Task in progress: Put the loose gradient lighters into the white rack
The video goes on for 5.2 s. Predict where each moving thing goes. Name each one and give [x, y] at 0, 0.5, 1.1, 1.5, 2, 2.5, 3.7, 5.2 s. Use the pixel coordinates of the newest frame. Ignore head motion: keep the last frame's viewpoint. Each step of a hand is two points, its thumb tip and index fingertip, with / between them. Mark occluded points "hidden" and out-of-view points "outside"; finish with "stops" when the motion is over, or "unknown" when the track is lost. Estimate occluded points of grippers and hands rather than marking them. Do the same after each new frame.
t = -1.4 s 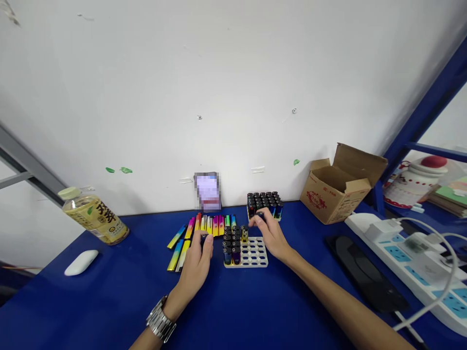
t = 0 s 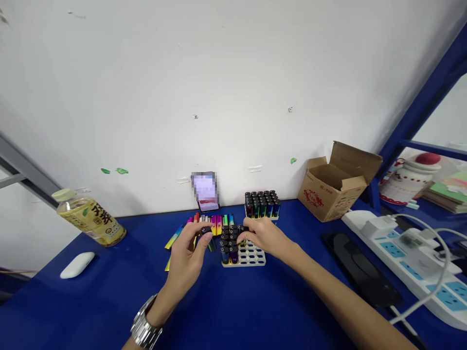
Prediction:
blue-yellow gradient lighter: [207, 236] [246, 238] [242, 240] [243, 243] [243, 243] [243, 243] [243, 243] hidden
silver-yellow gradient lighter: [193, 242] [193, 242] [193, 242] [196, 246] [200, 250] [199, 230] [201, 241] [247, 240]
blue gradient lighter: [231, 220] [231, 220] [231, 220] [231, 220] [225, 216] [226, 209] [262, 220] [262, 221]
left hand: [211, 231]/[213, 226] [252, 243]/[250, 242] [249, 237]/[248, 242] [212, 236]/[211, 240] [195, 260]/[195, 266] [208, 238]/[205, 242] [210, 235]/[201, 252] [246, 240]/[248, 242]
right hand: [236, 236]/[251, 236] [248, 233]/[254, 227] [249, 231]/[254, 230] [247, 215]/[247, 222] [224, 224]/[226, 220] [223, 221]/[224, 202] [253, 217]/[266, 229] [250, 216]/[265, 228]

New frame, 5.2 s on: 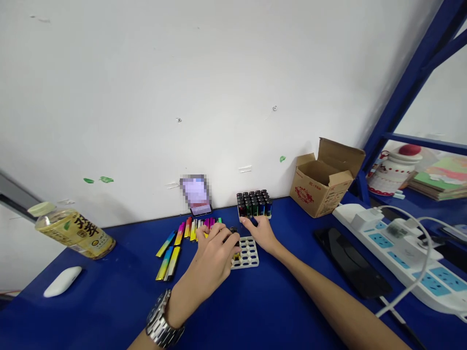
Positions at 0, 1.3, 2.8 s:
blue gradient lighter: [253, 222] [249, 232] [231, 259]
left hand: [236, 243]/[239, 245] [242, 230]/[240, 230] [178, 261]/[177, 267]
right hand: [241, 217]/[257, 229] [249, 234]/[246, 214] [243, 233]/[241, 241]

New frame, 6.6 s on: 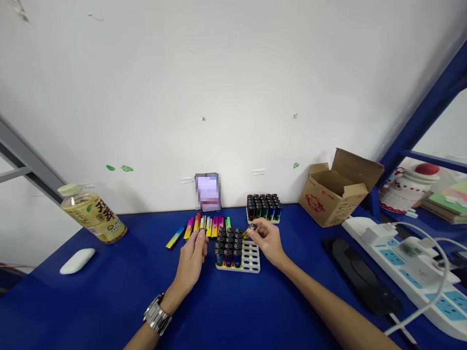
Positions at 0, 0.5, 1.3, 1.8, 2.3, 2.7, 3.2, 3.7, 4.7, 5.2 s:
white lighter rack: [238, 257] [238, 257] [238, 257] [238, 256] [237, 259] [223, 270] stops
cyan-yellow gradient lighter: [200, 236] [203, 232] [251, 230] [248, 242] [245, 242] [231, 254] [231, 254] [231, 254] hidden hidden
green-yellow gradient lighter: [228, 223] [228, 223] [228, 223] [228, 223] [228, 223] [228, 223] [231, 225] [243, 218] [245, 239] [233, 264]
left hand: [205, 230]/[207, 242] [207, 234]/[207, 225] [224, 250]/[211, 222] [237, 263]/[226, 232] [237, 269]/[228, 242] [219, 287]/[216, 245] [196, 228]/[196, 216] [203, 235]/[207, 220] stops
right hand: [248, 229]/[250, 229] [244, 236]/[244, 232] [258, 222]/[257, 227] [248, 237]/[251, 243] [251, 241]/[254, 246] [241, 223]/[246, 236] [230, 230]/[227, 225] [240, 218]/[238, 225] [242, 230]/[243, 236] [232, 260]/[247, 271]

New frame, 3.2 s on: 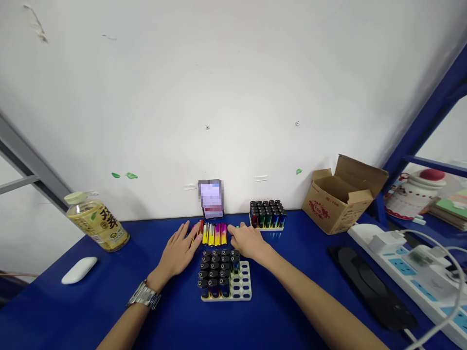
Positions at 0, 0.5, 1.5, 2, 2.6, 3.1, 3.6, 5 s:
green-yellow gradient lighter: [235, 231] [247, 225] [249, 247] [237, 273] [237, 271] [237, 271] [237, 271] hidden
magenta-yellow gradient lighter: [223, 233] [223, 233] [223, 233] [223, 233] [226, 233] [242, 230] [248, 232] [240, 274]
left hand: [199, 235]/[199, 222] [207, 242]/[210, 227] stops
right hand: [234, 237]/[230, 232] [244, 225]/[243, 232] [247, 238]/[248, 244] [237, 269]/[253, 281] [227, 233]/[228, 235] [237, 230]/[240, 232] [247, 222]/[250, 239] [241, 271]/[242, 278]

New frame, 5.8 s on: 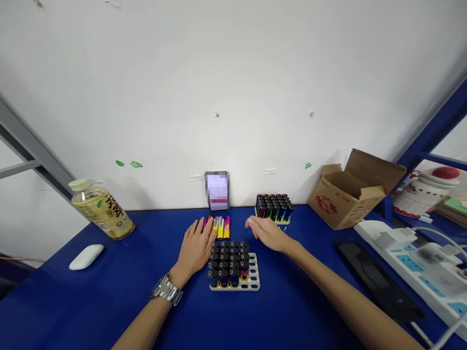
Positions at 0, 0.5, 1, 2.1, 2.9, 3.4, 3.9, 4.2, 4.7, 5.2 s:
white lighter rack: [233, 269] [233, 269] [233, 269] [233, 269] [233, 269] [234, 269] [234, 274] [255, 240] [241, 228] [227, 222]
magenta-yellow gradient lighter: [227, 227] [237, 224] hidden [256, 230] [247, 276] [245, 277] hidden hidden hidden hidden
silver-yellow gradient lighter: [220, 227] [220, 227] [220, 227] [220, 227] [220, 227] [220, 227] [220, 227] [220, 227] [214, 241] [254, 266]
white-yellow gradient lighter: [216, 225] [216, 225] [216, 225] [216, 225] [216, 225] [216, 225] [216, 225] [216, 225] [209, 239] [247, 259]
red-yellow gradient lighter: hidden hidden hidden hidden hidden hidden hidden hidden [203, 234] [241, 253]
pink-yellow gradient lighter: hidden hidden hidden hidden hidden hidden hidden [204, 225] [212, 235] [221, 246]
left hand: [212, 234]/[215, 219] [212, 234]/[215, 217] [213, 233]/[214, 218] [212, 233]/[214, 217] [212, 233]/[214, 218] [213, 233]/[214, 218] [214, 233]/[216, 219] [215, 230]/[211, 216] [216, 244]/[216, 226] [258, 274]/[257, 247]
right hand: [249, 220]/[246, 231] [239, 230]/[234, 223] unknown

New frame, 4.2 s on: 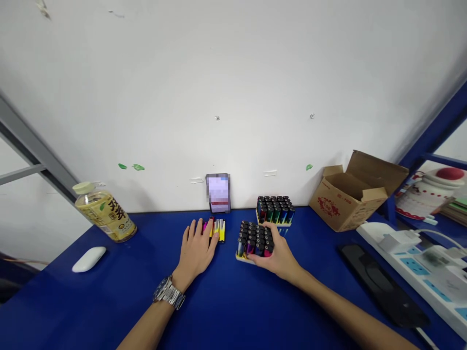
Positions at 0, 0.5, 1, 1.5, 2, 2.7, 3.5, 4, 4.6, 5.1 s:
white lighter rack: [255, 243] [242, 230] [228, 224] [230, 225] stops
silver-yellow gradient lighter: [222, 230] [215, 243] [255, 269] [257, 266] [259, 230] [259, 227] [252, 221] [245, 216] stops
white-yellow gradient lighter: [217, 227] [209, 242] [248, 262] stops
red-yellow gradient lighter: hidden [204, 236] [242, 255] stops
pink-yellow gradient lighter: [205, 227] [213, 237] [222, 249] [232, 262] stops
left hand: [216, 233]/[212, 218] [216, 247]/[217, 229] [259, 277]/[258, 249] [224, 240]/[219, 230] [211, 217]/[216, 208] [212, 221]/[216, 210] [213, 220]/[217, 209] [213, 220]/[218, 209] [200, 201]/[210, 205] [200, 185]/[207, 190]
right hand: [249, 257]/[257, 229] [236, 240]/[245, 216] [224, 237]/[230, 202] [257, 249]/[260, 251] [257, 234]/[253, 233] [260, 212]/[258, 232] [251, 214]/[251, 214] [245, 207]/[244, 207] [246, 209]/[242, 205] [246, 209]/[241, 204]

